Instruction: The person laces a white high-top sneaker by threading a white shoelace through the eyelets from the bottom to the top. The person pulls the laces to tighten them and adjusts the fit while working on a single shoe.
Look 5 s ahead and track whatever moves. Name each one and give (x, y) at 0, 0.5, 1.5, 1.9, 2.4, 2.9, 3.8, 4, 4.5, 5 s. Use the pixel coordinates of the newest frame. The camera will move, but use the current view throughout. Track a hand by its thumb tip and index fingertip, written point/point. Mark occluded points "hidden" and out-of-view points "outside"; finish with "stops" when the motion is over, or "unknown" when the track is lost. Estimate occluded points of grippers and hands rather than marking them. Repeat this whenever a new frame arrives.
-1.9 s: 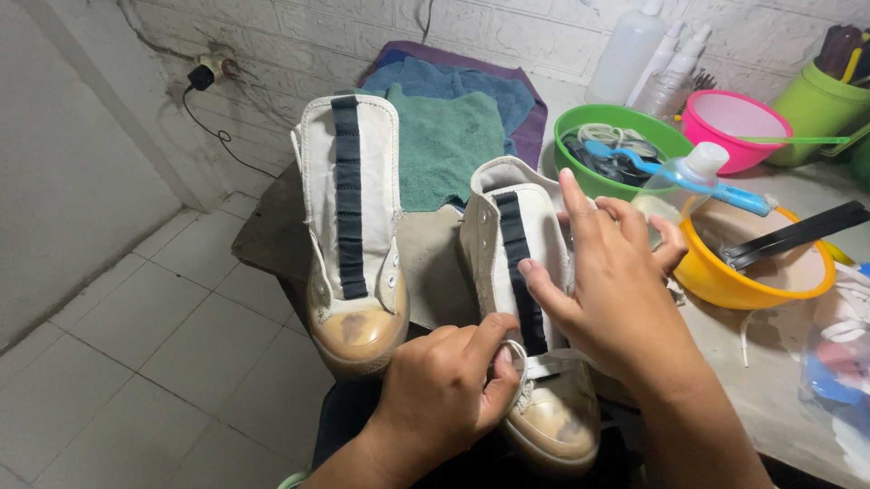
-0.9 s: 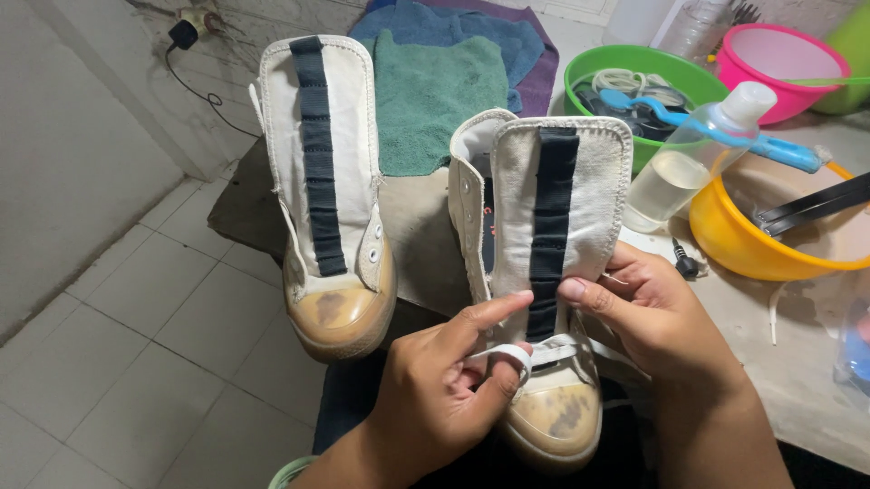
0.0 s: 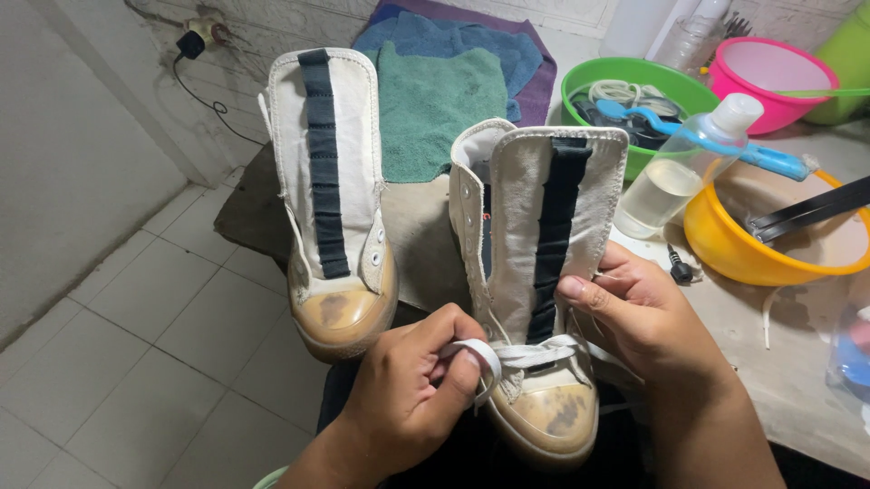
white high-top sneaker: (540, 296) (529, 287) (524, 295) (518, 296) (519, 293) (521, 292) (527, 293) (522, 293) stops
white shoelace: (517, 355) (503, 368) (499, 361) (495, 360) (488, 361) (495, 359) (524, 347) (516, 345) (544, 335) (512, 348)
left hand: (474, 352)/(484, 358) (459, 355)/(439, 386) (479, 365)/(472, 366) (465, 352)/(444, 372) (465, 337)/(454, 366) (476, 350)/(470, 337) (469, 344)/(477, 345) (474, 341)/(476, 336) (480, 351)/(488, 346) (481, 351)/(491, 347)
right hand: (566, 285)/(539, 248) (513, 438)/(505, 425) (550, 356)/(519, 355) (533, 335)/(503, 336) (501, 338)/(495, 334) (499, 325)/(510, 332) (577, 295)/(576, 274) (511, 324)/(514, 306) (732, 220)/(730, 211) (503, 333)/(512, 324)

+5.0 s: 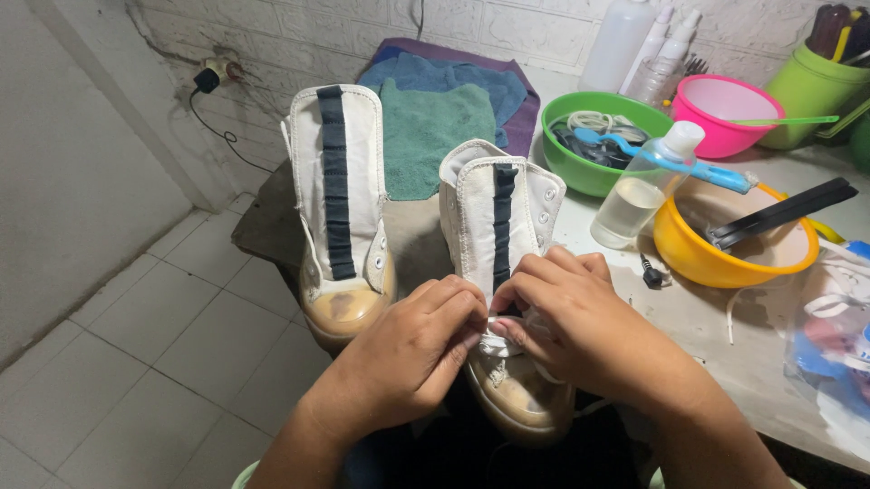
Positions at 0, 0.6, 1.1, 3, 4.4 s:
white high-top sneaker: (503, 288) (506, 291) (512, 293) (537, 289) (499, 294)
white shoelace: (500, 337) (547, 318) (565, 320) (574, 421) (526, 352)
left hand: (473, 335)/(481, 332) (467, 332)/(473, 336) (518, 316)/(512, 302) (463, 349)/(485, 405) (530, 309)/(518, 308)
right hand: (493, 327)/(501, 320) (814, 182)/(801, 169) outside unknown

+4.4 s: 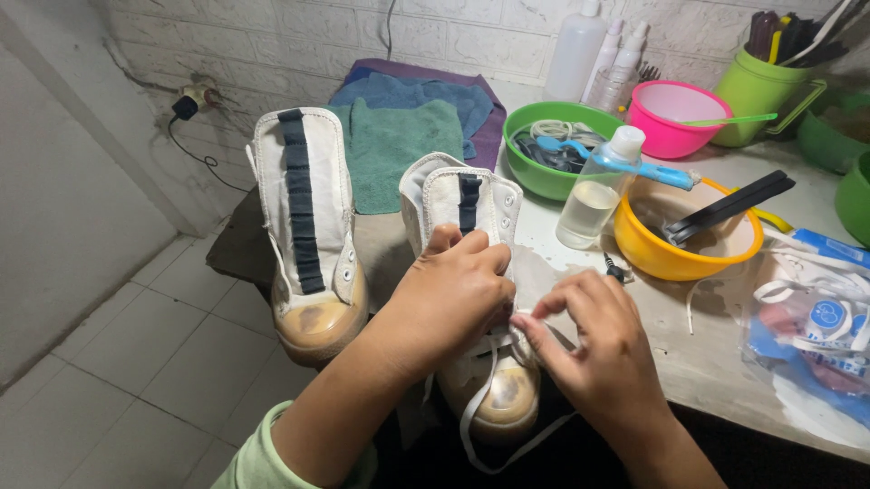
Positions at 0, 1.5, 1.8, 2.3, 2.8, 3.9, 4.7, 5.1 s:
white high-top sneaker: (469, 296) (507, 319) (510, 317) (514, 317) (513, 320) (506, 312) stops
white shoelace: (496, 350) (515, 385) (527, 369) (502, 355) (539, 376) (496, 361) (506, 363) (498, 361)
left hand: (500, 308)/(488, 308) (518, 317)/(513, 315) (497, 306)/(495, 307) (293, 297)/(305, 311) (515, 352)/(496, 348) (474, 358)/(464, 362) (480, 370)/(469, 376) (467, 368)/(467, 379)
right hand: (514, 329)/(531, 319) (522, 452)/(512, 407) (570, 385)/(566, 369) (574, 365)/(576, 375) (578, 374)/(574, 384) (516, 390)/(515, 367) (533, 404)/(529, 388) (541, 391)/(529, 370)

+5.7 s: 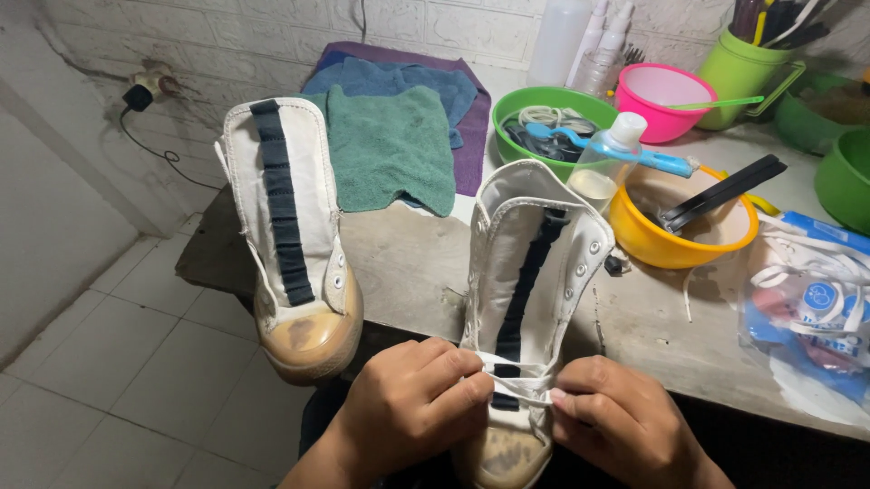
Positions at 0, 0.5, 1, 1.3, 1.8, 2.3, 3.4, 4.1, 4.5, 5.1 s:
white shoelace: (519, 384) (534, 382) (523, 380) (521, 380) (523, 383) (522, 376) (503, 361) stops
left hand: (483, 385)/(483, 386) (503, 393)/(500, 372) (509, 398)/(499, 384) (511, 407)/(498, 397) (512, 407)/(498, 393) (508, 410)/(495, 386) (476, 374)/(480, 338) (461, 363)/(470, 358) (467, 366)/(467, 369) (466, 357)/(465, 357)
right hand: (546, 420)/(564, 404) (554, 413)/(568, 389) (569, 425)/(548, 398) (557, 390)/(532, 385) (541, 388)/(546, 394) (546, 387)/(558, 387) (525, 346)/(521, 353) (530, 355)/(520, 355) (538, 353)/(516, 356) (541, 352)/(527, 355)

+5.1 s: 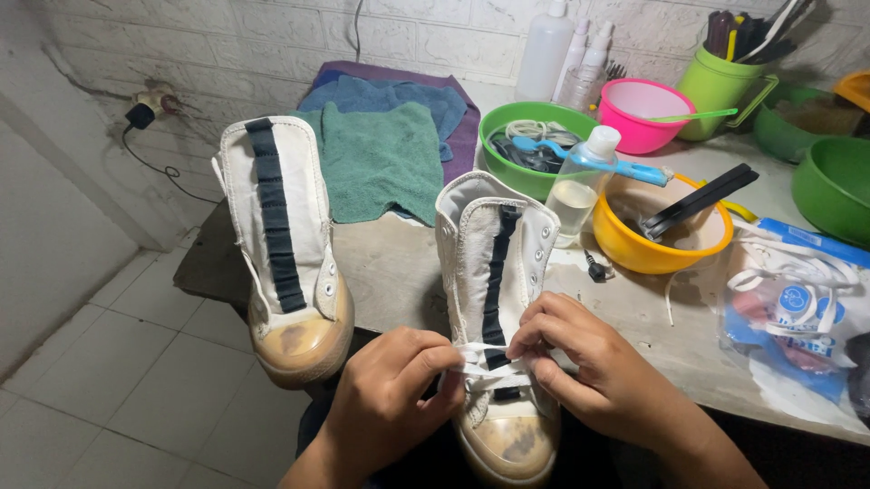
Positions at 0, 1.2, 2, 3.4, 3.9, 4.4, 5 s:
white shoelace: (491, 371) (474, 371) (482, 370) (488, 370) (523, 369) (521, 366) (485, 374)
left hand: (456, 363)/(454, 362) (452, 385)/(462, 375) (476, 324)/(465, 327) (433, 352)/(441, 344) (511, 355)/(498, 338) (497, 323)/(498, 327) (461, 337)/(439, 374)
right hand: (529, 357)/(516, 360) (487, 368)/(479, 358) (480, 360)/(483, 351) (566, 332)/(539, 317) (554, 345)/(529, 333) (550, 336)/(535, 339) (512, 333)/(488, 328)

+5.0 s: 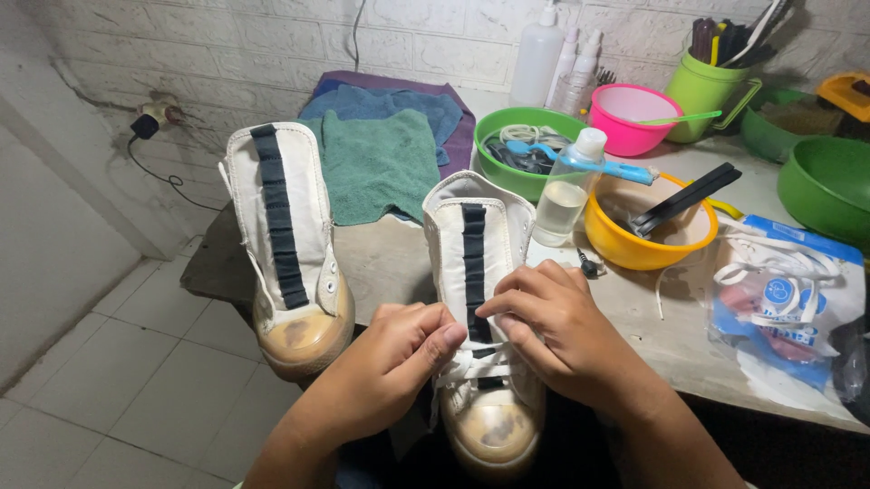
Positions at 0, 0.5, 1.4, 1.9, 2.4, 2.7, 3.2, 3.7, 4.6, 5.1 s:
white shoelace: (478, 361) (463, 366) (437, 391) (446, 389) (457, 375) (457, 375) (455, 374) (478, 361) (497, 351) (476, 351)
left hand: (455, 326)/(435, 362) (446, 328)/(440, 364) (315, 247)/(345, 274) (314, 226)/(346, 230) (430, 339)/(411, 355) (442, 327)/(431, 346) (438, 323)/(435, 339) (468, 382)/(445, 376) (475, 347)/(463, 343) (444, 321)/(451, 329)
right hand: (505, 322)/(482, 319) (490, 342)/(452, 332) (461, 468)/(436, 455) (456, 478)/(414, 458) (467, 328)/(458, 317) (457, 332)/(454, 324) (456, 322)/(458, 326) (480, 306)/(477, 314) (532, 301)/(536, 304) (522, 315)/(519, 308)

